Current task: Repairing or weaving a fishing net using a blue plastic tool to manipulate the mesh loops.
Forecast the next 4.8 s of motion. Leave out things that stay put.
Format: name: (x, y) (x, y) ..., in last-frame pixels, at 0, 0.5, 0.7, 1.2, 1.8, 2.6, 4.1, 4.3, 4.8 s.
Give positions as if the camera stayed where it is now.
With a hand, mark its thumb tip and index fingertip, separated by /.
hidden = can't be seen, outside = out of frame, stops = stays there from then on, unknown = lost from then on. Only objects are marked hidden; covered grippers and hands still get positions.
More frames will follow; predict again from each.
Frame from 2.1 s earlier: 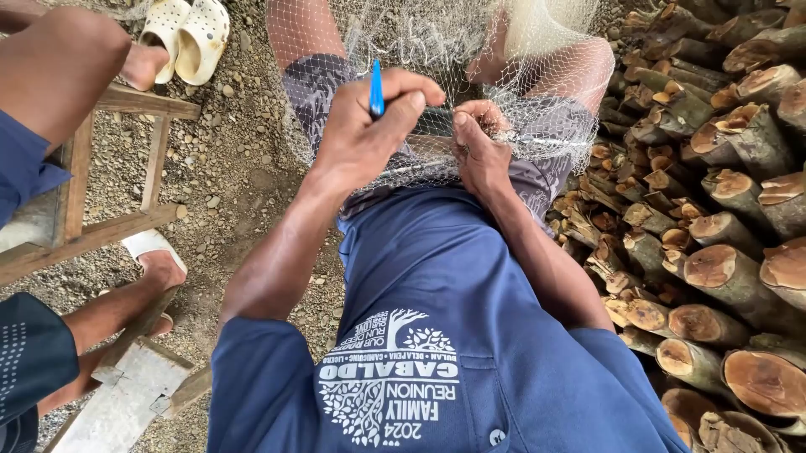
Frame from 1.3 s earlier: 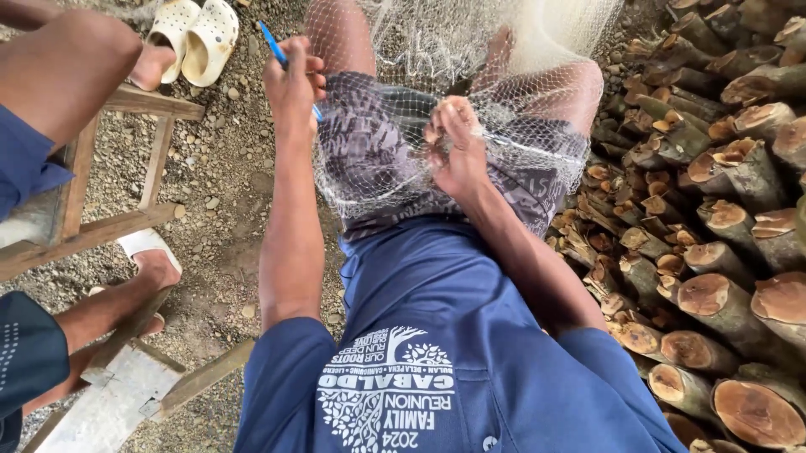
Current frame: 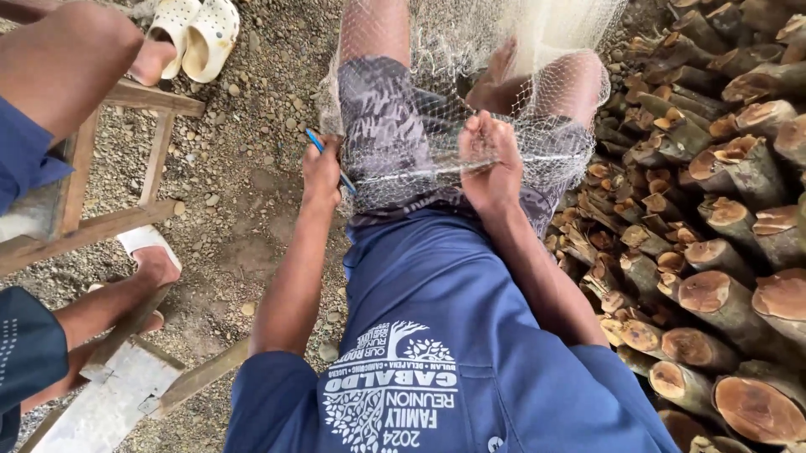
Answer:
blue plastic netting needle: (330, 160) (320, 163) (318, 163) (307, 154) (440, 137) (472, 154) (375, 64) stops
white mesh fishing net: (466, 107) (462, 111) (467, 107) (469, 108) (470, 110) (467, 112) (454, 76) stops
left hand: (334, 140)/(338, 144) (327, 140)/(325, 145) (315, 146)/(317, 151) (303, 127)/(312, 132) (457, 133)/(470, 120) (489, 158)/(491, 135) (371, 69)/(377, 49) (374, 74)/(379, 51) (374, 78)/(375, 53)
right hand: (499, 122)/(492, 123) (570, 158)/(561, 156) (605, 165)/(598, 155) (602, 148)/(590, 150) (599, 143)/(589, 141) (545, 155)/(541, 147) (564, 138)/(561, 129) stops

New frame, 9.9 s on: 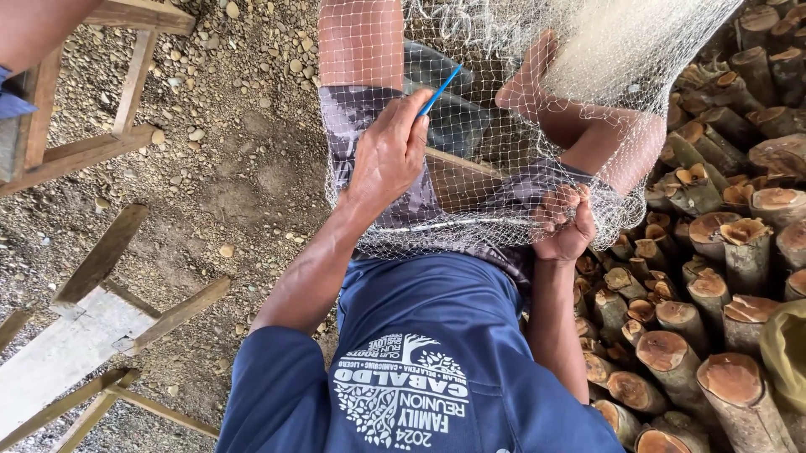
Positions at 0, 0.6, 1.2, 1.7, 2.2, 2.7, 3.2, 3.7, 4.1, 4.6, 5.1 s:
blue plastic netting needle: (427, 107) (427, 107) (429, 107) (429, 103) (429, 100) (429, 100) (430, 100) (437, 103) (444, 104) (450, 111) (457, 118)
left hand: (422, 116)/(433, 92) (423, 118)/(432, 94) (423, 117)/(434, 92) (421, 118)/(433, 89) (422, 112)/(434, 83) (423, 113)/(433, 84) (424, 115)/(435, 84) (429, 119)/(441, 88) (436, 119)/(448, 90) (441, 125)/(454, 96) (444, 136)/(458, 106)

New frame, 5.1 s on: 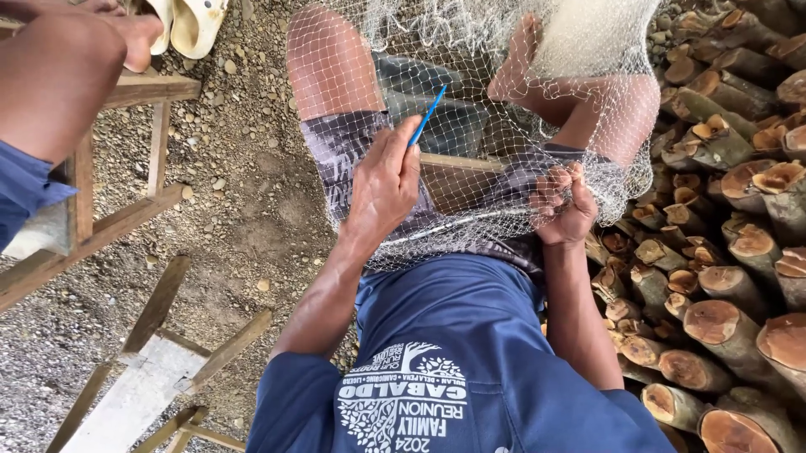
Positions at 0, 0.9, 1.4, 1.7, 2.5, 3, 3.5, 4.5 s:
blue plastic netting needle: (419, 130) (426, 128) (435, 133) (434, 130) (434, 130) (415, 134) (445, 150) (510, 232)
white mesh fishing net: (485, 128) (493, 135) (495, 136) (499, 138) (495, 145) (495, 151) (507, 157) (494, 141)
left hand: (410, 148)/(417, 118) (414, 148)/(422, 118) (426, 148)/(434, 120) (427, 145)/(434, 118) (422, 155)/(432, 129) (404, 155)/(415, 137) (457, 157)/(458, 141) (506, 241)/(531, 213)
right hand: (579, 181)/(578, 174) (577, 183)/(576, 180) (575, 183)/(574, 181) (576, 185)/(575, 183) (577, 187)/(576, 184) (577, 190)/(578, 185) (579, 189)/(580, 187) (571, 218)/(537, 180)

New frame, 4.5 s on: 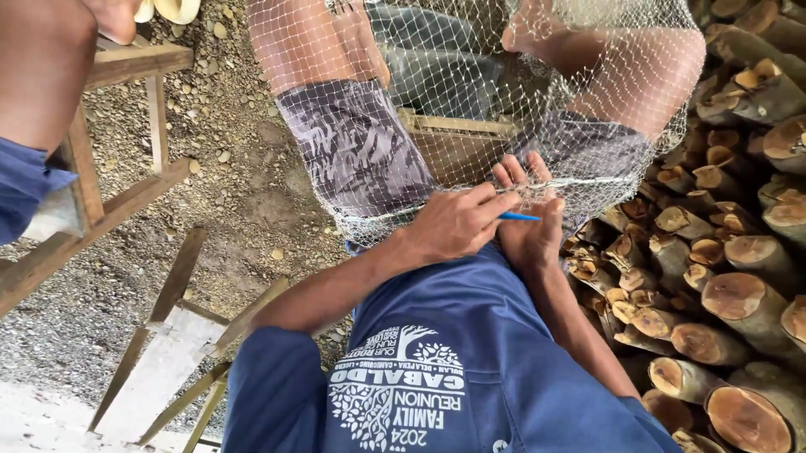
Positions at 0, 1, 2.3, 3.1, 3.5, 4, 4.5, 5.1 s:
blue plastic netting needle: (501, 214) (491, 210) (516, 122) (518, 240) (426, 160) (469, 167) (477, 128) (526, 125)
white mesh fishing net: (485, 113) (487, 109) (497, 132) (498, 134) (505, 125) (507, 126) (514, 129) (520, 128)
left hand: (498, 223)/(524, 194) (496, 220)/(507, 182) (537, 122)/(525, 120) (519, 243)/(533, 219) (415, 166)/(431, 147) (456, 169)/(470, 169) (472, 134)/(481, 121) (542, 179)/(549, 98)
right hand: (567, 199)/(534, 155) (574, 120)/(527, 112) (499, 136)/(500, 149) (535, 143)/(516, 112) (534, 118)/(507, 120) (538, 120)/(513, 114) (535, 126)/(515, 119) (505, 126)/(500, 116)

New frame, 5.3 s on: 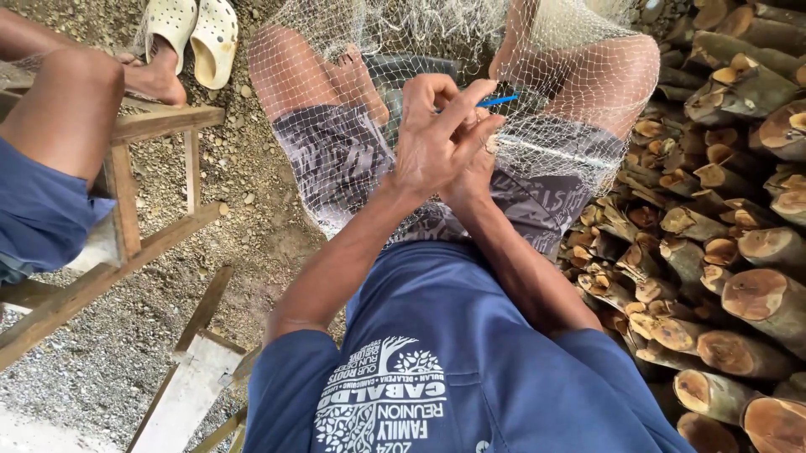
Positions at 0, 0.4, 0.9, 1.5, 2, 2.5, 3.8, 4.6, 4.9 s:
blue plastic netting needle: (476, 104) (469, 117) (395, 241) (411, 219) (443, 235) (455, 229) (390, 101) (413, 101) (426, 104)
white mesh fishing net: (472, 111) (469, 116) (463, 116) (457, 121) (452, 120) (440, 118) (451, 119) (458, 115) (460, 114)
left hand: (499, 120)/(489, 85) (487, 118)/(490, 105) (393, 243)/(413, 222) (437, 213)/(455, 187) (473, 221)/(484, 182) (482, 209)/(490, 171) (428, 107)/(422, 94) (456, 117)/(458, 75) (467, 136)/(475, 77)
right hand: (462, 116)/(455, 108) (455, 120)/(443, 109) (458, 131)/(451, 107) (455, 130)/(454, 111) (451, 128)/(450, 116) (453, 132)/(447, 118) (450, 114)/(451, 128) (451, 115)/(445, 127) (442, 128)/(446, 117)

